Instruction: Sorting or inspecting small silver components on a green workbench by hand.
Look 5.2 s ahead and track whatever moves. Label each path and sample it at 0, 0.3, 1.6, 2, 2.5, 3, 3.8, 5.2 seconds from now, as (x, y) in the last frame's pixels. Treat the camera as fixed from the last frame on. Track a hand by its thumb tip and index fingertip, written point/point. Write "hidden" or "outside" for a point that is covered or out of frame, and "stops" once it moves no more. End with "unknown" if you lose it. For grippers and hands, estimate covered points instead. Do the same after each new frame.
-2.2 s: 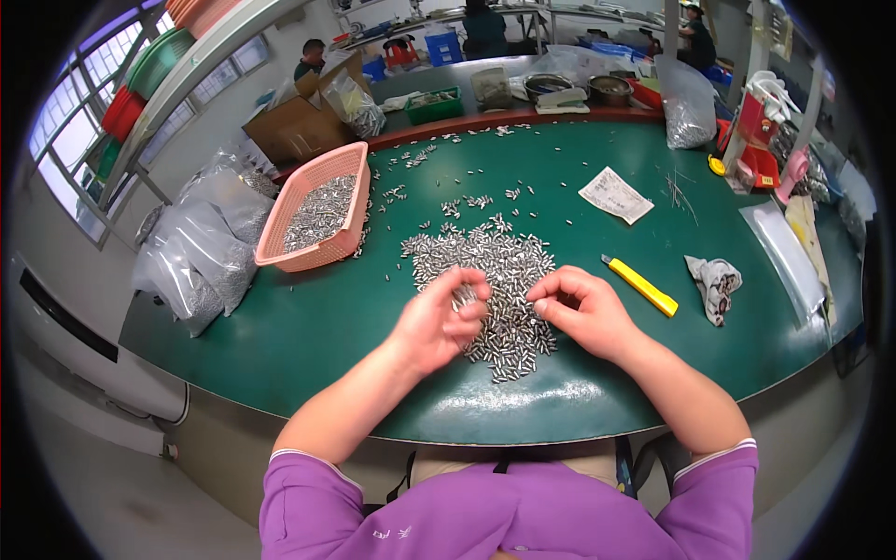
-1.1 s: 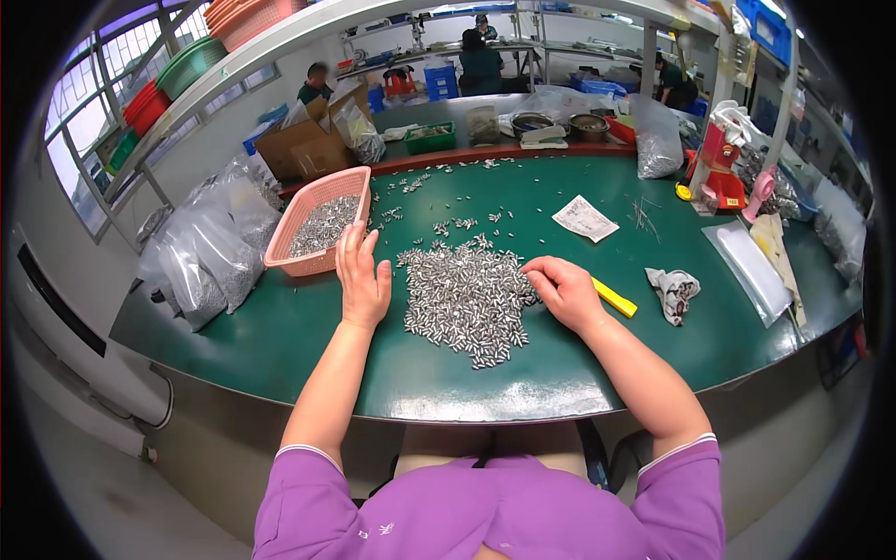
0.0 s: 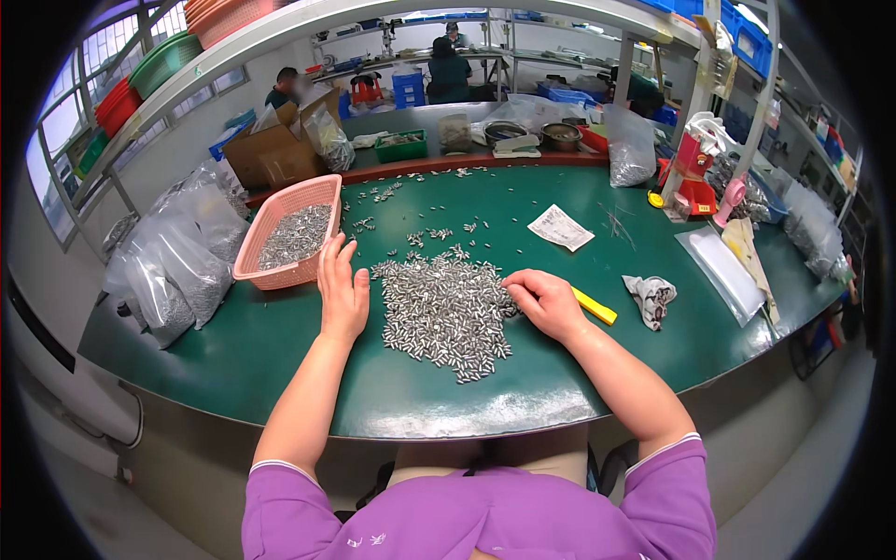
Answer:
small silver component: hidden hidden hidden (487, 313) (473, 298) (479, 302) (465, 293) hidden
left hand: (365, 269)/(352, 242) (365, 267)/(353, 241) (475, 309)/(484, 296) (480, 308)/(484, 302) (467, 291)/(482, 290) (473, 297)/(480, 294) (463, 292)/(472, 285) (467, 306)/(469, 296)
right hand: (511, 288)/(509, 284) (519, 280)/(517, 273) (531, 320)/(532, 313) (491, 317)/(493, 309) (536, 323)/(529, 316) (541, 332)/(538, 327) (531, 305)/(524, 293) (480, 301)/(479, 296)

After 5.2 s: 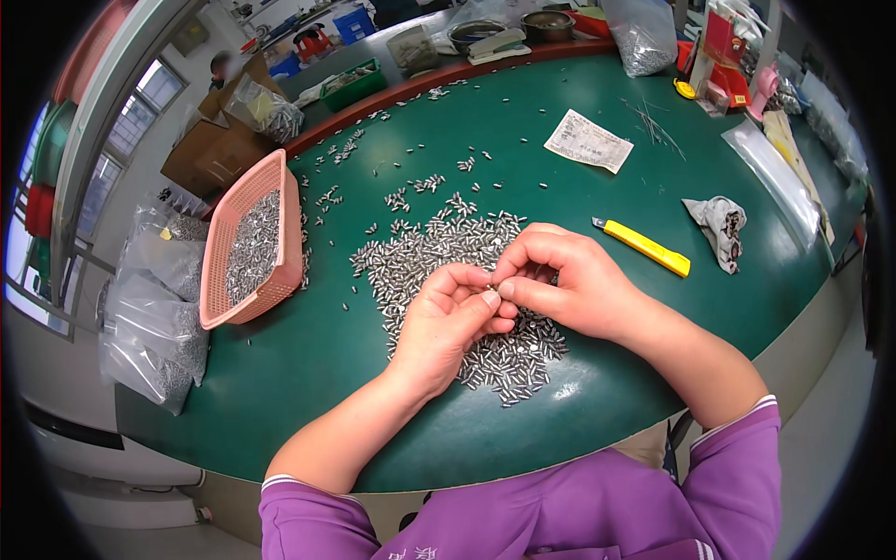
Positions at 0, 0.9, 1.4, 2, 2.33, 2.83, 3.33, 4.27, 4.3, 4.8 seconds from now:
small silver component: hidden hidden (518, 293) (509, 301) (492, 297) hidden hidden hidden hidden hidden
small silver component: hidden hidden hidden hidden hidden hidden (547, 286) (501, 307) (501, 307) hidden
left hand: (490, 293)/(489, 274) (474, 291)/(489, 271) (497, 300)/(506, 284) (500, 300)/(508, 293) (487, 290)/(503, 294) (497, 297)/(514, 291) (500, 306)/(514, 298) (493, 290)/(518, 301) (492, 289)/(518, 300) (506, 307)/(517, 304)
right hand: (508, 288)/(504, 278) (577, 262)/(567, 248) (531, 291)/(529, 278) (526, 301)/(516, 289) (576, 262)/(570, 252) (579, 276)/(576, 268) (564, 287)/(560, 275) (572, 281)/(565, 263) (571, 280)/(565, 264) (535, 301)/(528, 286)

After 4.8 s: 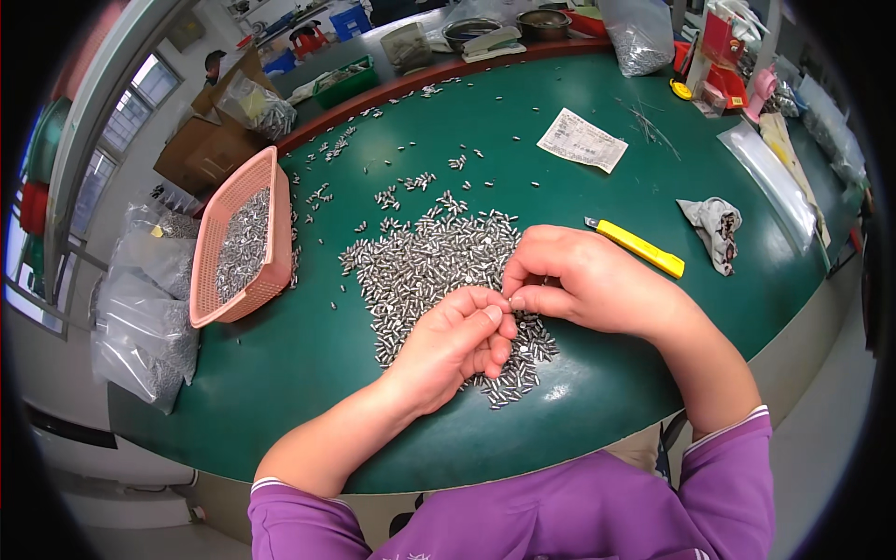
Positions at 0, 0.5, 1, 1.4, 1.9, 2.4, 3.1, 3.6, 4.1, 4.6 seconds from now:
small silver component: (508, 302) (493, 299) (489, 298) hidden hidden hidden hidden hidden hidden hidden
small silver component: hidden hidden hidden hidden (532, 280) (502, 305) hidden hidden hidden hidden
small silver component: hidden hidden hidden hidden hidden hidden (544, 272) (505, 308) (490, 300) hidden
left hand: (494, 306)/(506, 304) (487, 294)/(504, 303) (480, 291)/(506, 298) (476, 293)/(502, 297) (491, 298)/(510, 299) (496, 299)/(508, 309) (489, 311)/(509, 302) (503, 308)/(511, 304) (482, 293)/(506, 301) (489, 297)/(513, 301)
right hand: (524, 301)/(517, 286) (555, 252)/(548, 236) (565, 275)/(558, 263) (572, 276)/(569, 262) (547, 284)/(545, 274) (542, 270)/(533, 258) (558, 271)/(550, 260) (518, 304)/(511, 292) (579, 265)/(569, 250) (569, 293)/(566, 281)

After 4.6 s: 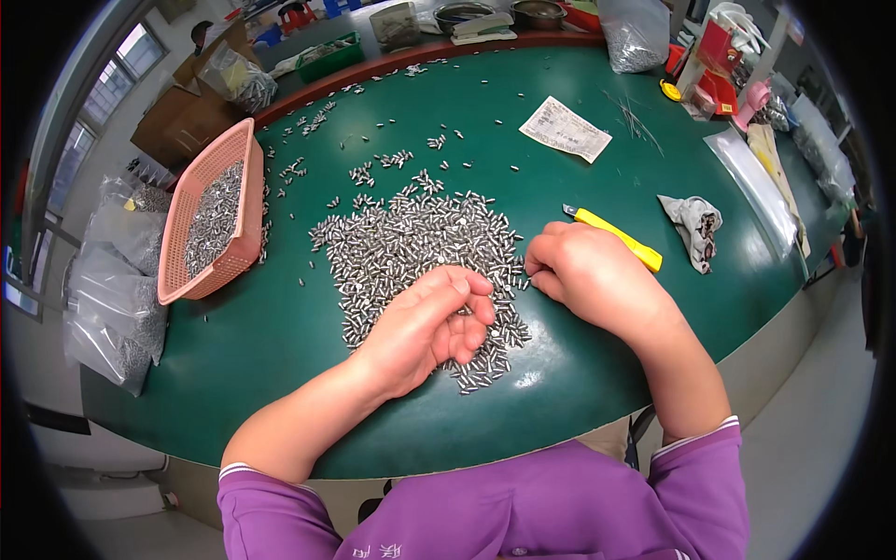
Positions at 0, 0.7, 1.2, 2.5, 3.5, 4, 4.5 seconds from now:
small silver component: (528, 277) (481, 294) hidden hidden hidden hidden hidden
small silver component: hidden hidden hidden hidden (521, 265) (489, 299) hidden
left hand: (462, 280)/(486, 285) (473, 289)/(490, 294) (472, 288)/(489, 289) (467, 284)/(487, 293) (469, 286)/(489, 294) (483, 298)/(488, 298) (461, 283)/(489, 300)
right hand: (543, 281)/(541, 268) (533, 277)/(530, 262) (535, 289)/(531, 275) (537, 267)/(538, 257) (535, 265)/(533, 255) (500, 296)/(499, 284) (529, 267)/(524, 255)

